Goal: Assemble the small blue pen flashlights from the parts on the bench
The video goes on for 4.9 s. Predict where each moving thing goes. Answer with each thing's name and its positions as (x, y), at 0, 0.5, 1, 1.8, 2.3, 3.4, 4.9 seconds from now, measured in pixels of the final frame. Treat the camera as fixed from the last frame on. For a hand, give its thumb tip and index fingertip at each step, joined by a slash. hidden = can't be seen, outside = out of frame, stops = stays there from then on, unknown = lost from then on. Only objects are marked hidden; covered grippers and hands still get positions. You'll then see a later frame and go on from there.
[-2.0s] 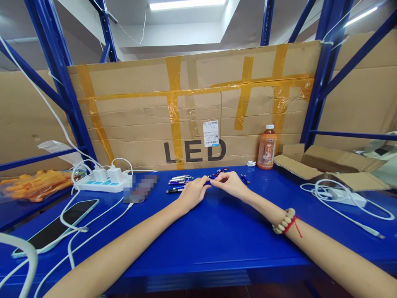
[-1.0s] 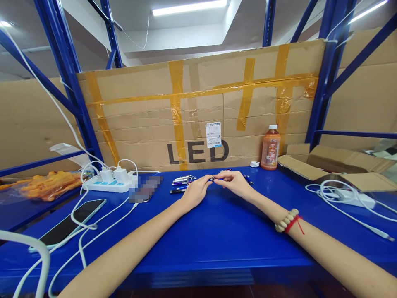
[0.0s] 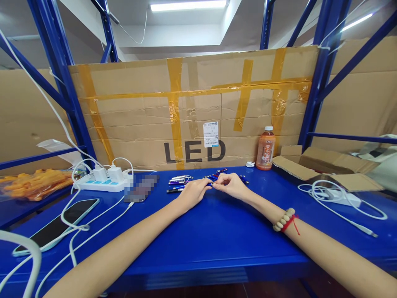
right hand: (212, 185)/(217, 189) (210, 184)/(215, 187) (213, 174)/(215, 180) (236, 175)/(234, 176) (223, 185)/(222, 180) (221, 170)/(218, 169) (213, 191)/(214, 193)

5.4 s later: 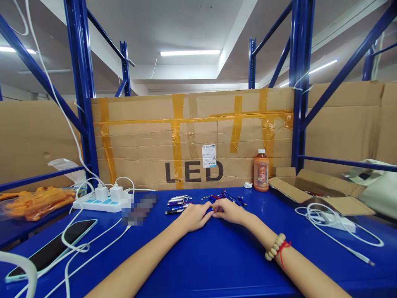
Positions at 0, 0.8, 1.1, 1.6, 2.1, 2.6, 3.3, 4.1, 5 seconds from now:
small blue flashlight end piece: (215, 209) (216, 212) (216, 212) (216, 212) (215, 212) (215, 212) (215, 212) (215, 212) (211, 200)
left hand: (213, 213)/(211, 210) (212, 214)/(211, 210) (212, 214)/(211, 210) (212, 214)/(211, 211) (212, 214)/(212, 211) (212, 214)/(212, 211) (212, 214)/(212, 211) (212, 214)/(211, 211) (208, 205)/(206, 203)
right hand: (214, 215)/(214, 216) (215, 218)/(214, 219) (214, 218)/(215, 218) (214, 218)/(215, 218) (214, 218)/(215, 218) (214, 218)/(216, 218) (214, 219)/(215, 218) (214, 218)/(215, 218) (211, 201)/(212, 201)

